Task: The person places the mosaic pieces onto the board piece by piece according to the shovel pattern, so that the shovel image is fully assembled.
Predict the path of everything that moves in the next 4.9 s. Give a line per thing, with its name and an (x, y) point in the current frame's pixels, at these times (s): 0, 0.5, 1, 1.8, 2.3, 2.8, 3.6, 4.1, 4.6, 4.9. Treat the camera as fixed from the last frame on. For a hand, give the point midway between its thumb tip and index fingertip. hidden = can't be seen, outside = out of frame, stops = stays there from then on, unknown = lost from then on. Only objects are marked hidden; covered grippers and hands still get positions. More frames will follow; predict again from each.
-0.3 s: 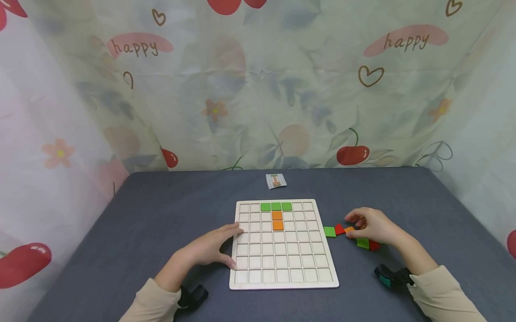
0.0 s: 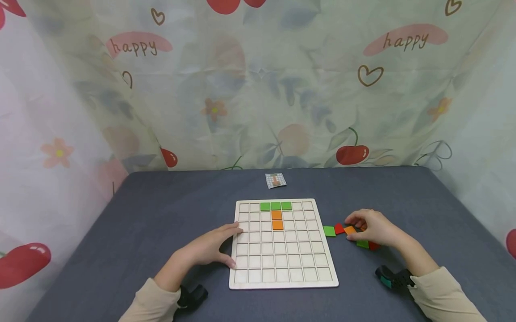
orange square mosaic tile: (350, 231) (351, 230) (349, 224) (331, 226) (319, 229) (301, 230) (281, 232) stops
right hand: (342, 229) (343, 229) (342, 225) (324, 227) (313, 228) (295, 231) (275, 233) stops

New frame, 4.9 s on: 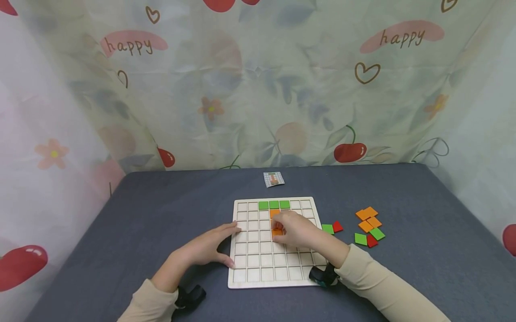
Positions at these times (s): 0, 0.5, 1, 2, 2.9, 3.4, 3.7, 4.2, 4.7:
orange square mosaic tile: (363, 215) (363, 215) (362, 214) (362, 214) (351, 212) (337, 216) (327, 220) (310, 230) (299, 236)
right hand: (273, 233) (289, 221) (336, 212) (357, 214) (347, 212) (332, 216) (323, 220) (307, 230) (296, 237)

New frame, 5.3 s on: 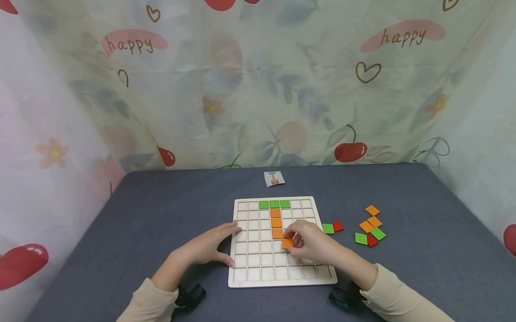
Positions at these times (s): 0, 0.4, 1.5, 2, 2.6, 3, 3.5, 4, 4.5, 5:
orange square mosaic tile: (373, 210) (373, 210) (373, 210) (373, 210) (373, 210) (373, 210) (373, 210) (372, 210) (371, 209) (358, 208)
right hand: (286, 242) (282, 243) (277, 243) (279, 243) (286, 237) (321, 215) (362, 206) (368, 209) (367, 209) (354, 209)

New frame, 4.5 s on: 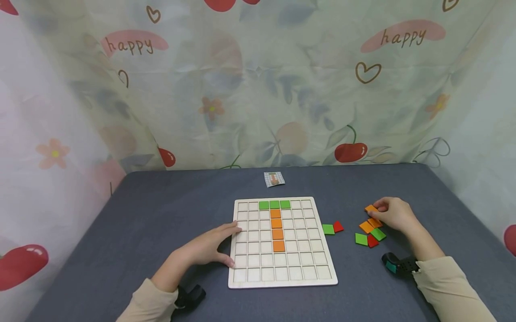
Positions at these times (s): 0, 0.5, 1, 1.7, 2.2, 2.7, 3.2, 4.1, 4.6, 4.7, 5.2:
orange square mosaic tile: (371, 209) (358, 208) (342, 210) (325, 218) (314, 224) (302, 235) (295, 243) (292, 245) stops
right hand: (367, 209) (355, 209) (338, 210) (319, 217) (308, 225) (298, 234) (294, 242) (289, 243) (301, 231) (309, 226) (349, 215)

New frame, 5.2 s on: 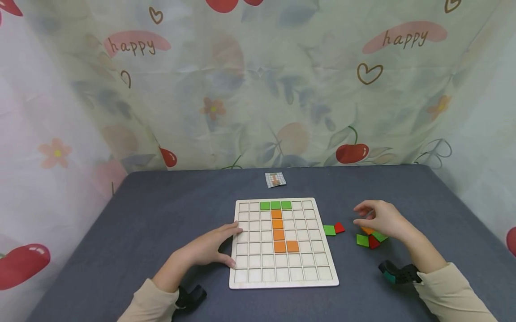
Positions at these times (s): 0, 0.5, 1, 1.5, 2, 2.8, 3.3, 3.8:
orange square mosaic tile: (376, 223) (375, 222) (374, 221) (377, 218) (367, 215) (342, 218) (324, 223) (308, 232)
right hand: (350, 216) (370, 218) (368, 220) (368, 217) (357, 213) (334, 218) (321, 222) (307, 231)

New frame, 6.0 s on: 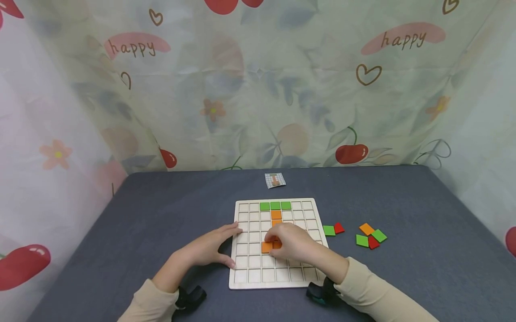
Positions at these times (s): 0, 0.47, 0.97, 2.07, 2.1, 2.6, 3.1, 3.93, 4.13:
orange square mosaic tile: (366, 229) (366, 229) hidden (364, 226) (365, 226) (360, 221) (347, 223) (323, 235) (319, 238)
right hand: (267, 245) (278, 236) (323, 219) (359, 226) (359, 226) (353, 221) (339, 222) (315, 234) (311, 238)

